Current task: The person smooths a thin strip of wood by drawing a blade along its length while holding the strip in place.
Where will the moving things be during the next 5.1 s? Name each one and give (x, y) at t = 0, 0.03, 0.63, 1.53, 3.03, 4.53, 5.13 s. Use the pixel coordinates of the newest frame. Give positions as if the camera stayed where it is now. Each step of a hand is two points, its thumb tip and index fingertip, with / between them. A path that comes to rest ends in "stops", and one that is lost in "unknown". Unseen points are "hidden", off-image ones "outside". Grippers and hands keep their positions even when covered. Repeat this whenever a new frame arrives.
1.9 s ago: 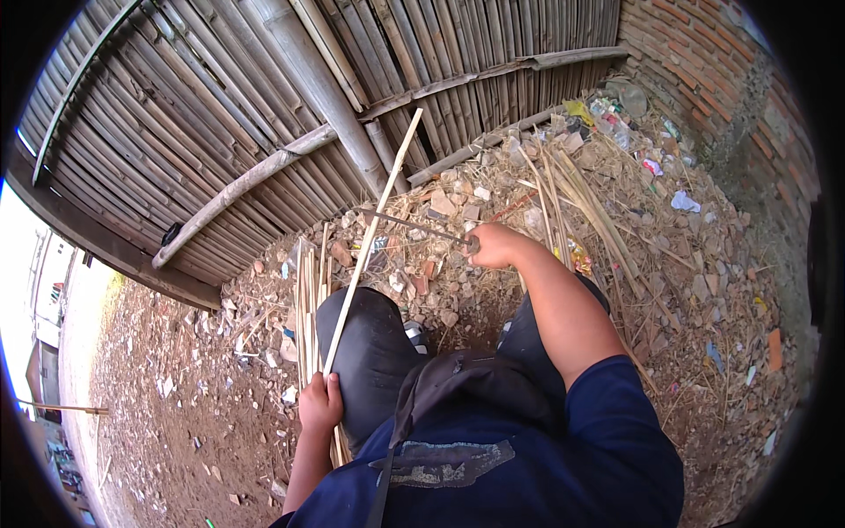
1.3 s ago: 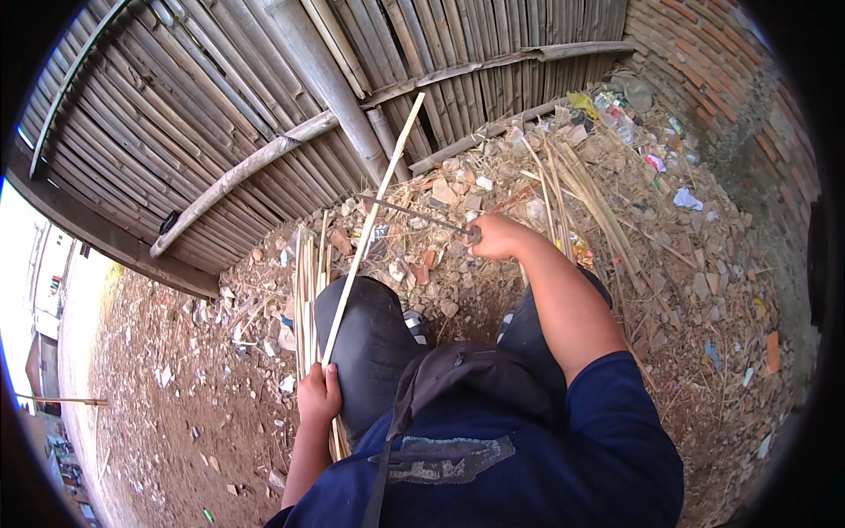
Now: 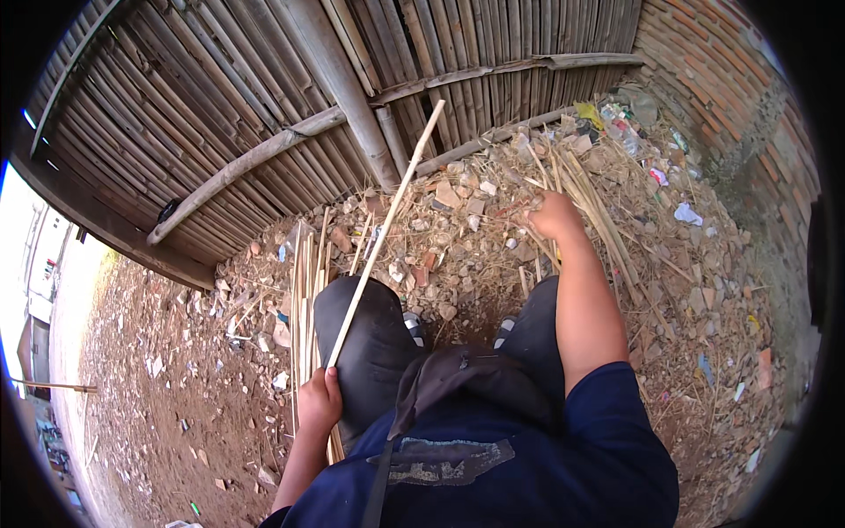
long thin bamboo strip: (372, 257) (371, 257) (381, 267) (382, 272) (383, 269) stops
long metal knife: (508, 211) (509, 210) (418, 217) (408, 234) (421, 223) stops
right hand: (518, 215)/(534, 201) (525, 209)/(540, 200) (472, 250)/(471, 232) (467, 264)/(468, 252) stops

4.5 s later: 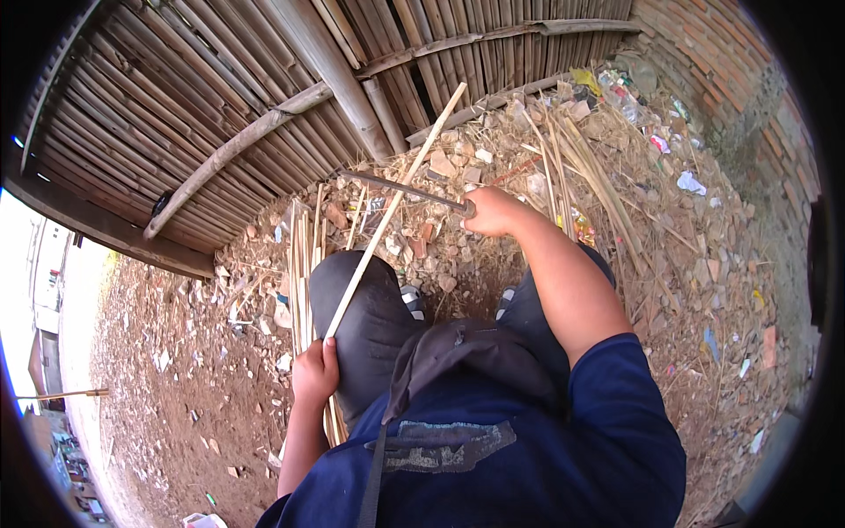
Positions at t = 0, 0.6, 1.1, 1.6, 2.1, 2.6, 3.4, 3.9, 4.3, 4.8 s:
long metal knife: (409, 190) (408, 189) (409, 188) (415, 189) (397, 207) (393, 228) (442, 157) (435, 160) (393, 228) (426, 154)
right hand: (467, 226)/(466, 213) (463, 229)/(466, 216) (463, 228)/(465, 216) (477, 220)/(473, 207) (470, 228)/(469, 216) (466, 240)/(465, 227) (478, 207)/(484, 196) (482, 209)/(483, 200) (469, 237)/(464, 231) (483, 200)/(484, 181)

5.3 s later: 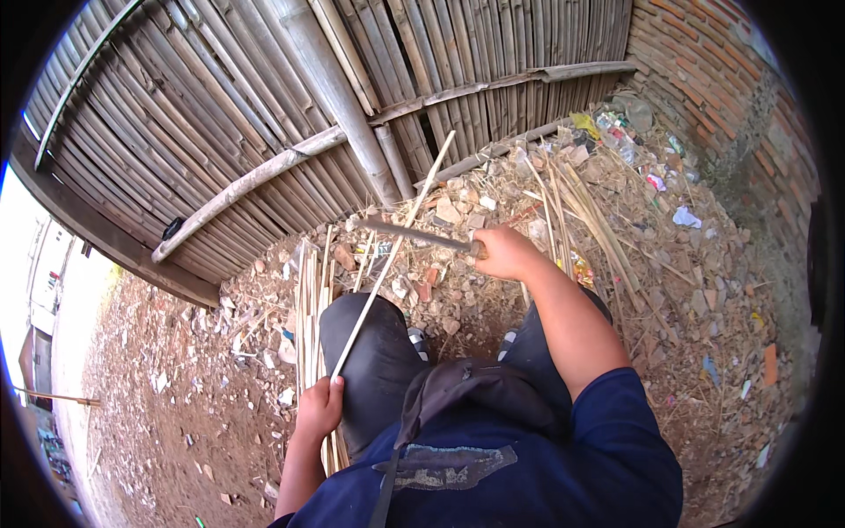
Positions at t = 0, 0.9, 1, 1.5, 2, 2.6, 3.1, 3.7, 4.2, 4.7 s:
long metal knife: (421, 235) (431, 206) (434, 213) (422, 222) (410, 245) (433, 224) (400, 265) stops
right hand: (476, 263)/(477, 246) (479, 251)/(479, 244) (479, 250)/(479, 243) (475, 256)/(475, 250) (474, 269)/(471, 260) (477, 261)/(476, 248) (464, 277)/(461, 268) (461, 277)/(462, 265) (457, 280)/(462, 269) (453, 283)/(461, 274)

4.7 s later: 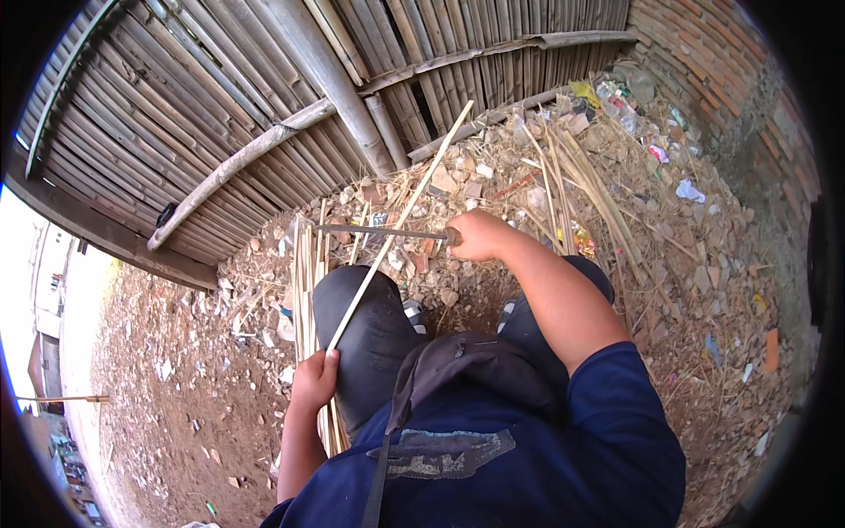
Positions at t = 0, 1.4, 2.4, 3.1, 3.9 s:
long metal knife: (388, 232) (410, 215) (424, 189) (391, 211) (400, 212)
right hand: (448, 253)/(456, 244) (462, 244)/(462, 237) (469, 229)/(470, 223) (461, 242)/(459, 231) (467, 241)/(464, 234)

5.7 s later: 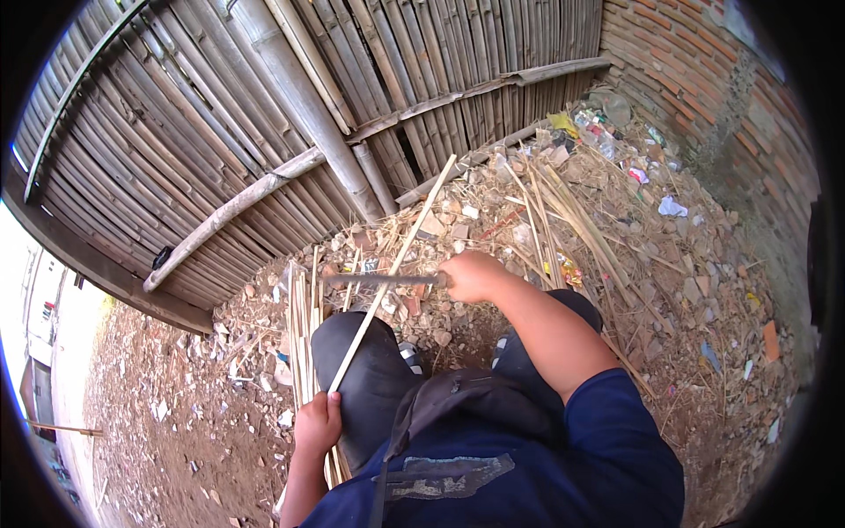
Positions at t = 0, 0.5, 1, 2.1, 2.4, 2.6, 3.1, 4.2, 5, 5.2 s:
long metal knife: (384, 279) (379, 292) (383, 276) (405, 243) (386, 274) (419, 234) (393, 259) stops
right hand: (453, 290)/(455, 283) (452, 297)/(445, 295) (455, 288)/(452, 282) (460, 276)/(458, 266) (457, 288)/(453, 282) (464, 271)/(466, 259) (454, 286)/(453, 272) (452, 288)/(452, 275) stops

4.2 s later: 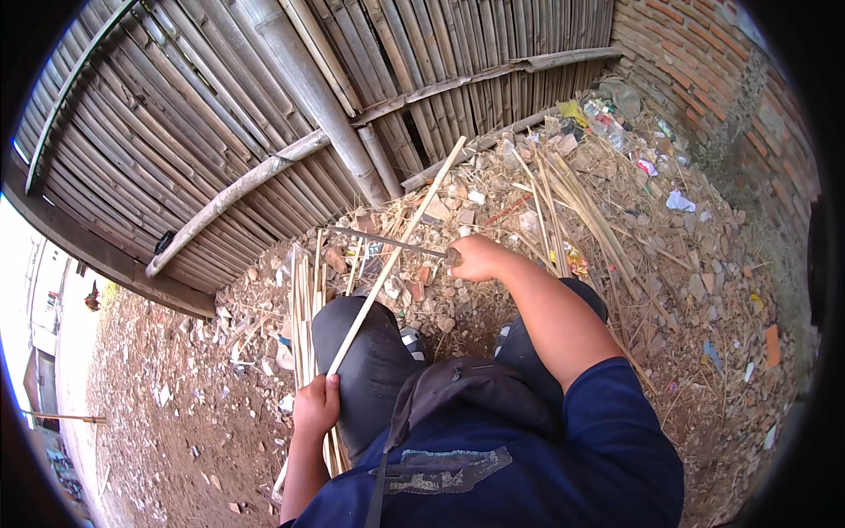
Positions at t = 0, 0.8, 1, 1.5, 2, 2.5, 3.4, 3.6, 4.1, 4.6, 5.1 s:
long metal knife: (393, 243) (394, 242) (393, 242) (394, 242) (392, 242) (394, 241) (420, 213) (387, 264) (385, 266) (404, 239) (420, 205)
right hand: (453, 274)/(453, 261) (452, 275)/(455, 266) (451, 275)/(455, 265) (450, 275)/(454, 263) (450, 275)/(453, 263) (450, 275)/(452, 261) (469, 251)/(472, 244) (457, 275)/(458, 265) (458, 279)/(456, 271) (463, 268)/(461, 259) (467, 251)/(471, 237)

